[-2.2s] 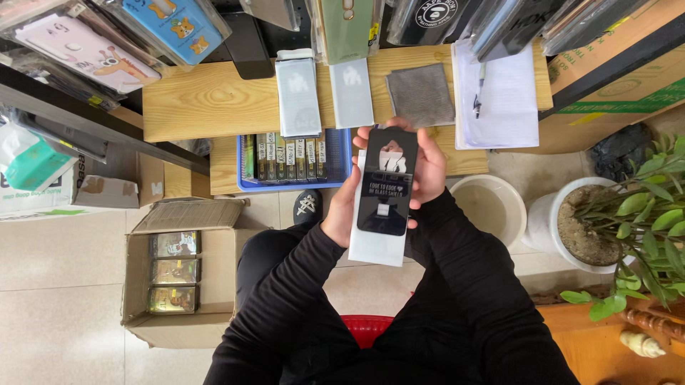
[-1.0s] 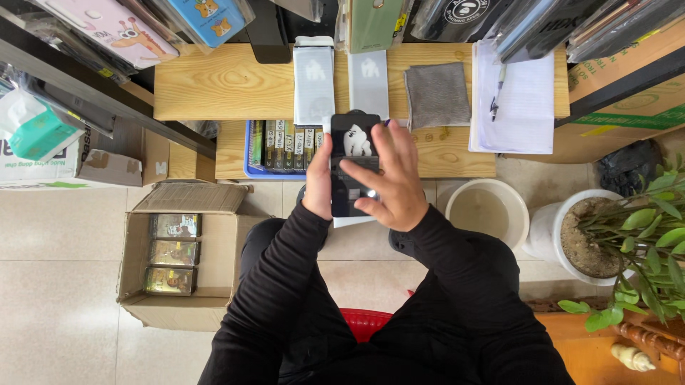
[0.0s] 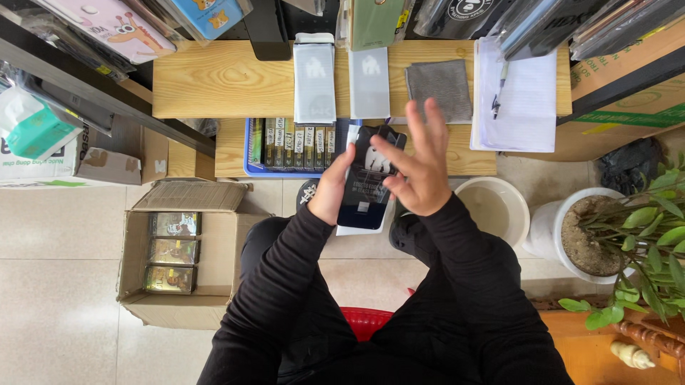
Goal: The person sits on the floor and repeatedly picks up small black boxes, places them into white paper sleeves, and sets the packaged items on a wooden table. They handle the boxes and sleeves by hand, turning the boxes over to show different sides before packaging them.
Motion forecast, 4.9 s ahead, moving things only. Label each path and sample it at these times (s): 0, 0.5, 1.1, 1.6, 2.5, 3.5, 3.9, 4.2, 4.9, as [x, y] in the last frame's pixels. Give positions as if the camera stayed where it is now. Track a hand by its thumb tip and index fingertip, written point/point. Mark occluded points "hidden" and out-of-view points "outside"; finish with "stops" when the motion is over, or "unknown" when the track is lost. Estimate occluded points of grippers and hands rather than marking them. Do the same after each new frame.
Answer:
black glass screen protector: [370, 179] [355, 160] [356, 163] [378, 187] [366, 169] [357, 178] [318, 151] [321, 155] [312, 143]
white paper sleeve: [355, 203] [342, 216] [341, 217] [358, 207] [356, 204] [355, 122] [319, 126] [319, 120] [307, 131]
left hand: [349, 149]/[380, 151] [331, 129]/[372, 134] [329, 126]/[378, 136] [377, 160]/[402, 172] [343, 145]/[384, 145] [338, 130]/[365, 137] [282, 112]/[321, 106] [282, 117]/[337, 109] [263, 123]/[300, 105]
right hand: [390, 190]/[370, 144] [360, 231]/[339, 183] [351, 224]/[329, 191] [398, 186]/[385, 136] [394, 165]/[399, 116] [384, 185]/[377, 132] [364, 224]/[341, 174] [370, 220]/[347, 171] [359, 221]/[340, 177]

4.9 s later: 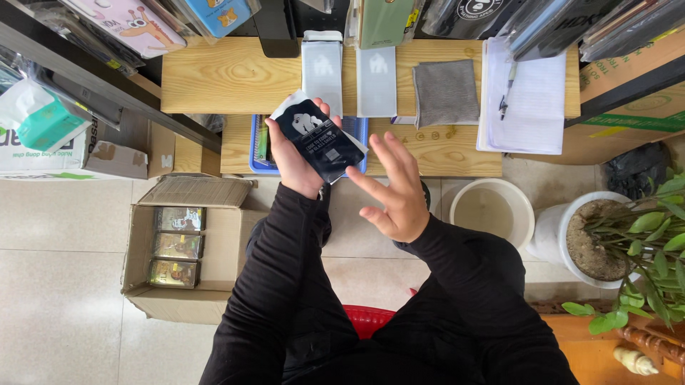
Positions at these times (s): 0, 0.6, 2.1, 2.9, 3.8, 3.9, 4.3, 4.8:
black glass screen protector: [319, 140] [323, 144] [357, 163] [371, 158] [436, 141] [437, 151] [424, 146] [426, 142]
white paper sleeve: [315, 128] [316, 130] [344, 165] [364, 152] [341, 144] [344, 146] [353, 152] [355, 155]
left hand: [271, 120]/[308, 102] [277, 122]/[317, 110] [342, 120]/[360, 117] [394, 169]/[370, 112] [341, 128]/[352, 115] [348, 124]/[359, 122] [353, 136]/[364, 131] [355, 138]/[368, 133]
right hand: [365, 219]/[347, 175] [352, 228]/[333, 190] [369, 219]/[347, 185] [403, 160]/[405, 120] [468, 164]/[427, 127] [467, 174]/[427, 137] [458, 158]/[418, 124] [462, 148]/[420, 122]

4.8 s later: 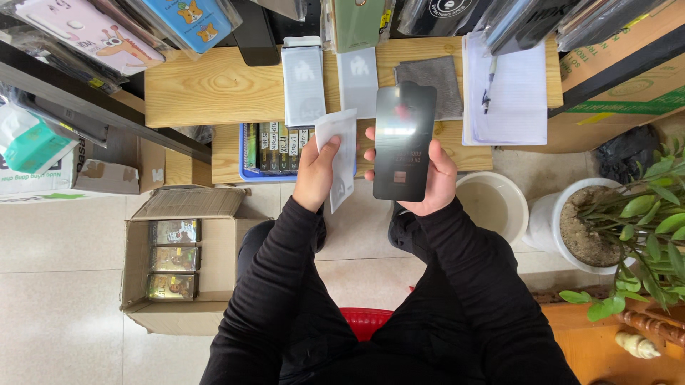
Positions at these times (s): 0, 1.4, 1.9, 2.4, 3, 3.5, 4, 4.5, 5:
black glass screen protector: [404, 142] [394, 144] [410, 139] [412, 141] [407, 143] [420, 131] [404, 131] [418, 140] [434, 129]
white paper sleeve: [338, 158] [343, 161] [346, 163] [347, 164] [350, 164] [358, 155] [358, 169] [361, 164] [365, 165]
left hand: [337, 141]/[350, 135] [343, 146]/[350, 133] [347, 146]/[348, 130] [348, 147]/[349, 134] [350, 147]/[354, 139] [360, 153]/[357, 149] [356, 149]/[361, 146] [361, 151]/[366, 147] [367, 158]/[373, 156]
right hand: [439, 145]/[396, 122] [409, 162]/[396, 122] [442, 143]/[406, 115] [441, 137]/[408, 113] [435, 127]/[400, 127] [388, 160]/[464, 99] [376, 152]/[434, 107] [397, 153]/[458, 102] [446, 131]/[450, 105]

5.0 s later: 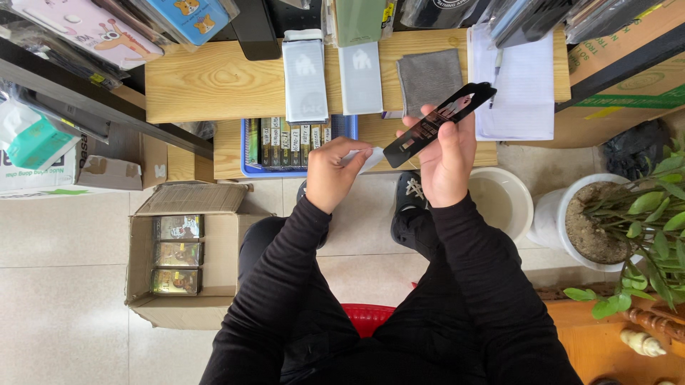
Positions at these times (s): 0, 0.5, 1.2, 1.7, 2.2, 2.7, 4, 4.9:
black glass screen protector: [437, 124] [410, 135] [425, 129] [414, 135] [443, 119] [425, 130] [406, 139] hidden
white paper sleeve: [366, 160] [361, 159] [372, 162] [369, 164] [370, 165] [367, 163] [372, 167] [360, 180]
left hand: [368, 154]/[374, 151] [373, 157]/[375, 152] [378, 163]/[380, 149] [378, 165]/[380, 155] [378, 158]/[377, 156] [374, 168]/[378, 160] [380, 166]/[381, 160] [365, 153]/[363, 154]
right hand: [448, 126]/[453, 99] [414, 134]/[429, 103] [456, 112]/[418, 119] [425, 132]/[424, 103] [463, 115]/[463, 92] [436, 126]/[471, 96] [382, 149]/[460, 101] [373, 168]/[370, 136]

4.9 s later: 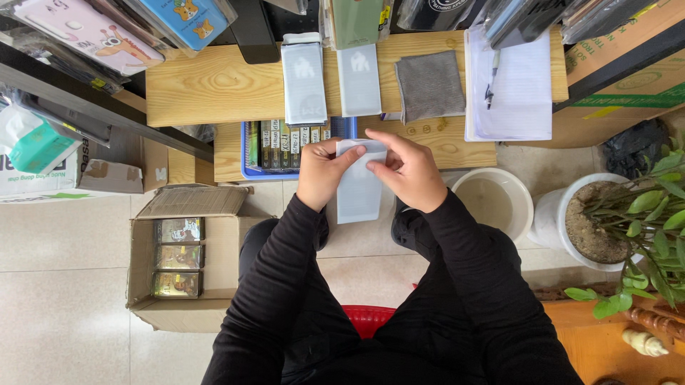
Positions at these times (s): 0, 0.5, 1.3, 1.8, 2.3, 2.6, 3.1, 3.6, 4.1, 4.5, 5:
white paper sleeve: [360, 181] [369, 172] [366, 177] [364, 136] [364, 137] [365, 130] [366, 127] [356, 129] [371, 133] [371, 136] [368, 129]
left hand: [365, 154]/[363, 155] [380, 172]/[378, 162] [373, 164]/[364, 151] [340, 140]/[325, 132] [358, 147]/[326, 144] [349, 139]/[329, 134] [332, 135]/[328, 131] [325, 134]/[306, 107] [363, 145]/[334, 133] [368, 148]/[333, 142] [339, 130]/[335, 123]
right hand: [372, 169]/[369, 138] [383, 159]/[384, 135] [383, 154]/[380, 132] [390, 143]/[401, 140] [368, 147]/[402, 142] [386, 138]/[401, 132] [397, 135]/[401, 128] [390, 143]/[395, 114] [383, 144]/[406, 136] [376, 146]/[409, 144] [395, 135]/[404, 130]

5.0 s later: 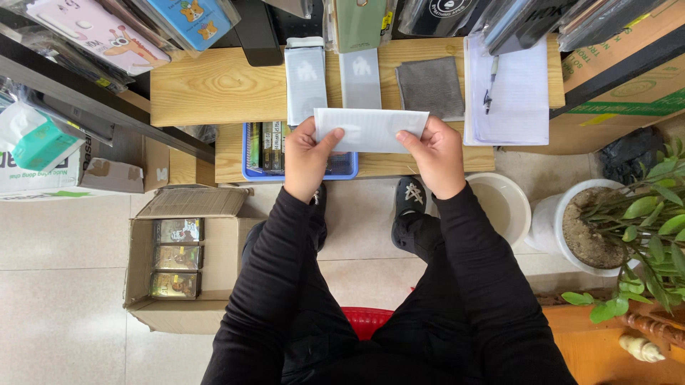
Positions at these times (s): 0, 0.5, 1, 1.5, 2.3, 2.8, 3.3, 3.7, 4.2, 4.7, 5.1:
white paper sleeve: [370, 130] [363, 129] [343, 122] [299, 91] [306, 87] stops
white paper sleeve: [360, 81] [360, 81] [360, 81] [360, 81] [360, 81] [362, 84] [369, 97] [381, 121] [336, 176] [337, 164] [345, 164]
black glass screen protector: hidden hidden hidden hidden hidden hidden hidden hidden hidden [347, 129] [353, 113]
left hand: [341, 132]/[338, 124] [333, 130]/[330, 118] [344, 134]/[339, 123] [292, 107]/[273, 88] [321, 100]/[324, 100] [356, 117]/[356, 135] [368, 136]/[369, 141] [369, 166]/[368, 165] [302, 139]/[355, 120] [323, 131]/[374, 140] [332, 132]/[380, 145]
right hand: [397, 137]/[405, 132] [393, 137]/[395, 134] [362, 163]/[353, 152] [357, 176]/[355, 169] [394, 139]/[402, 165] [426, 144]/[433, 153] [389, 143]/[398, 145] [383, 145]/[383, 152] [346, 197]/[346, 218] [341, 192]/[346, 203] [360, 193]/[366, 196]

